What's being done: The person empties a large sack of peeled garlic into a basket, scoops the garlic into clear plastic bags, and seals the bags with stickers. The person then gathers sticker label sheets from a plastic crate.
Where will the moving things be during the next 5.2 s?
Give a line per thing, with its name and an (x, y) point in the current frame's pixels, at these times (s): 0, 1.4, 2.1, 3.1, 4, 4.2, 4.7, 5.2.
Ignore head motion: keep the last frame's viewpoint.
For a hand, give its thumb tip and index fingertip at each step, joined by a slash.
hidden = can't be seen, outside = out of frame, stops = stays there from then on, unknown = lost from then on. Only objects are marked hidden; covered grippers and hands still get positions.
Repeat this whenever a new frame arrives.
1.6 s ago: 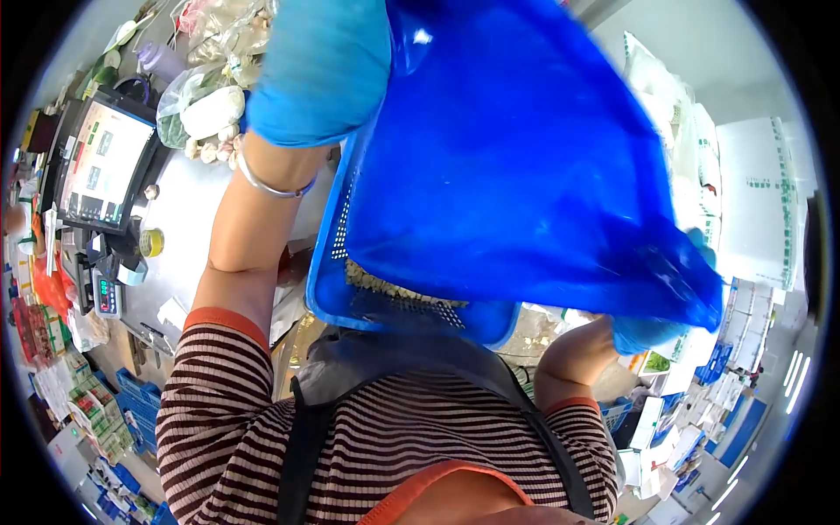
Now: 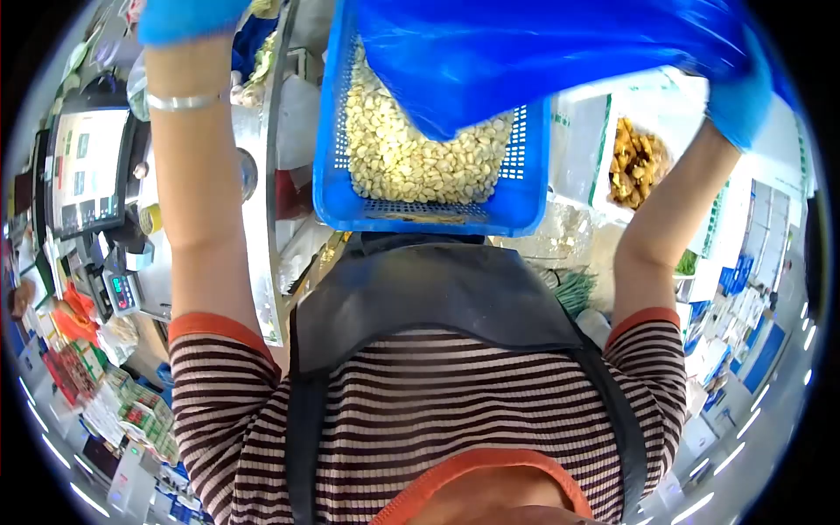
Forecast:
large blue plastic sack: hidden (379, 441) (371, 474) hidden hidden hidden hidden hidden
curved knife with wooden handle: hidden hidden hidden hidden hidden hidden (493, 494) (510, 457)

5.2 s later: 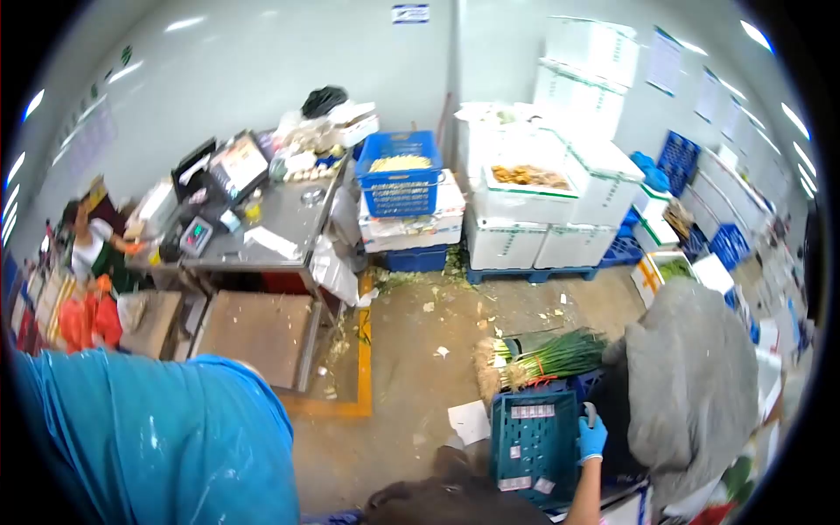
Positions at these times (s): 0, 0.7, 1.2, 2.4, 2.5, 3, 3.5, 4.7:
curved knife with wooden handle: (589, 415) (446, 284) (381, 261) (276, 215) stops
small steel bowl: (312, 197) (312, 197) (312, 197) (312, 197) (312, 197) (312, 197) (312, 197) (345, 159)
clear plastic bag: hidden hidden hidden hidden (341, 214) (331, 196) (311, 186) (296, 154)
left hand: (186, 413)/(154, 316) (219, 157)/(212, 142) (306, 243)/(306, 241) (316, 220)/(321, 214) (317, 219)/(321, 213) (318, 195)/(322, 200) (283, 209)/(283, 212) (286, 155)/(283, 156)
right hand: (580, 421)/(585, 413) (435, 280)/(439, 280) (363, 248)/(365, 253) (339, 215)/(342, 218) (341, 216)/(344, 220) (337, 207)/(338, 208) (334, 165)/(331, 168) (349, 139)/(342, 144)

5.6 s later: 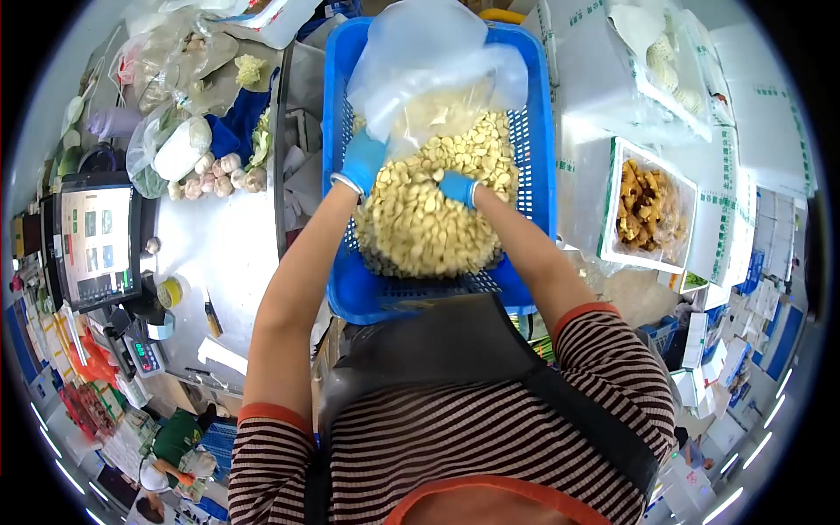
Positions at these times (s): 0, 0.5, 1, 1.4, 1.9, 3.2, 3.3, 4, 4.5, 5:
small steel bowl: (430, 184) (435, 114) (460, 190) (457, 199) (460, 103) (459, 177) (441, 204) (408, 96) (451, 205) (437, 154)
clear plastic bag: (430, 76) (408, 121) (391, 122) (391, 118) (372, 117) (368, 118) (376, 116) (391, 110) (389, 120) (379, 114)
left hand: (385, 135)/(384, 125) (400, 200)/(397, 205) (349, 192)/(347, 179) (360, 199)/(353, 183) (324, 173)/(326, 177) (309, 157)/(299, 155) (318, 159)/(305, 151) (353, 139)/(369, 143) (336, 147)/(352, 152) (345, 161)/(361, 168)
right hand: (437, 184)/(430, 181) (445, 99)/(438, 78) (488, 185)/(472, 170) (469, 181)/(461, 175) (482, 128)/(472, 95) (482, 180)/(475, 159) (463, 202)/(457, 188) (432, 103)/(426, 80) (465, 212)/(459, 199) (459, 151)/(450, 141)

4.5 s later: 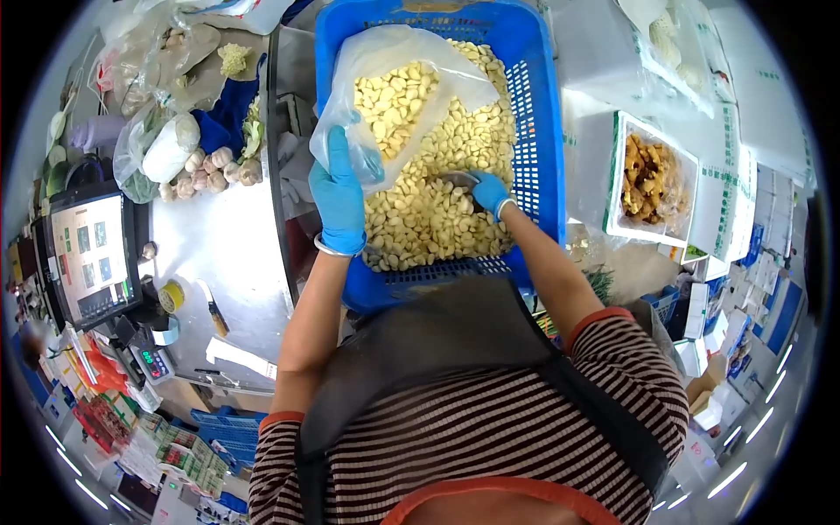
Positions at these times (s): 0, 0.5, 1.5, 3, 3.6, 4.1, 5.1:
small steel bowl: (454, 182) (440, 133) (446, 199) (334, 472) hidden hidden hidden
clear plastic bag: (394, 102) (382, 96) (391, 105) (295, 321) (289, 521) (291, 456) (291, 439)
left hand: (338, 135)/(355, 138) (348, 149)/(364, 155) (335, 148)/(357, 147) (157, 430)/(170, 418) outside (305, 466)/(305, 462) (315, 456)/(317, 461)
right hand: (470, 190)/(463, 177) (465, 130)/(454, 119) (467, 191)/(445, 170) outside/(680, 11) (255, 506)/(243, 502) (259, 444)/(263, 442) (311, 443)/(305, 440)

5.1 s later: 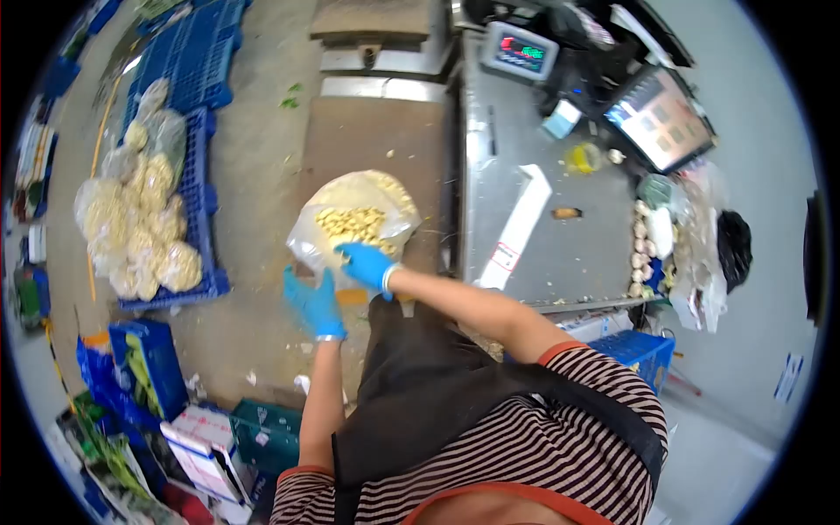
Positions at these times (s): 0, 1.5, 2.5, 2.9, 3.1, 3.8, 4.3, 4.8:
clear plastic bag: (354, 226) (363, 244) (341, 242) (350, 229) (348, 234) (344, 217) (359, 222) (364, 223)
left hand: (324, 273)/(297, 267) (328, 275)/(288, 282) (299, 304)/(299, 308) (284, 278)/(296, 279) (277, 274)/(285, 255) (367, 216)/(363, 185) (362, 264)/(353, 263) (359, 266)/(354, 272)
right hand: (346, 265)/(340, 248) (641, 347)/(642, 338) (439, 164)/(438, 152) (410, 173)/(406, 150) (412, 206)/(413, 208) (372, 227)/(372, 218) (389, 188)/(391, 184) (397, 189)/(400, 188)

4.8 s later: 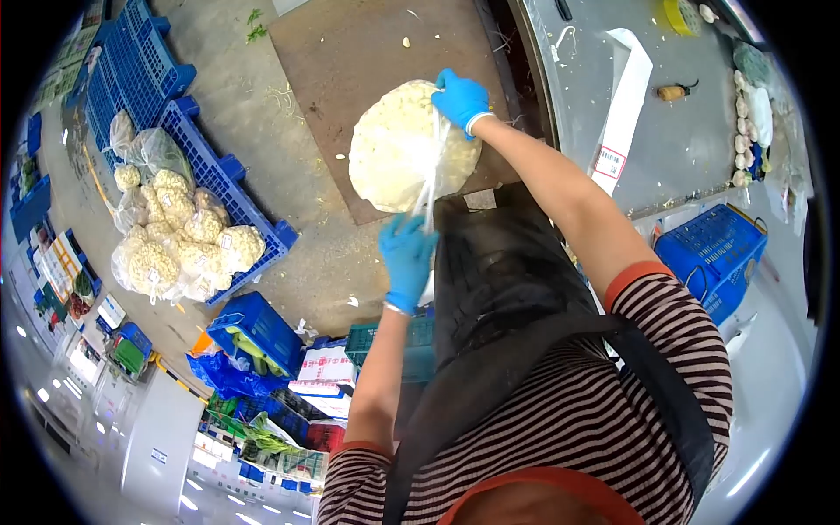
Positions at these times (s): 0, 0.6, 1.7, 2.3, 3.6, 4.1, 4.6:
long white label backing strip: (625, 112) (625, 112) (622, 119) (607, 102) (608, 124) stops
red-bordered sticker label: (609, 161) (609, 161) (614, 165) hidden hidden (410, 152) hidden
left hand: (429, 234)/(425, 239) (437, 213)/(432, 200) (612, 197)/(592, 176) (606, 188)/(604, 175) (441, 209)/(450, 196) (419, 275)/(407, 256) (414, 352)/(409, 344)
right hand: (438, 94)/(442, 88) (443, 128)/(437, 121) (622, 178)/(619, 164) (649, 153)/(640, 151) (389, 144)/(375, 112) (446, 192)/(416, 187) (403, 188)/(416, 190)

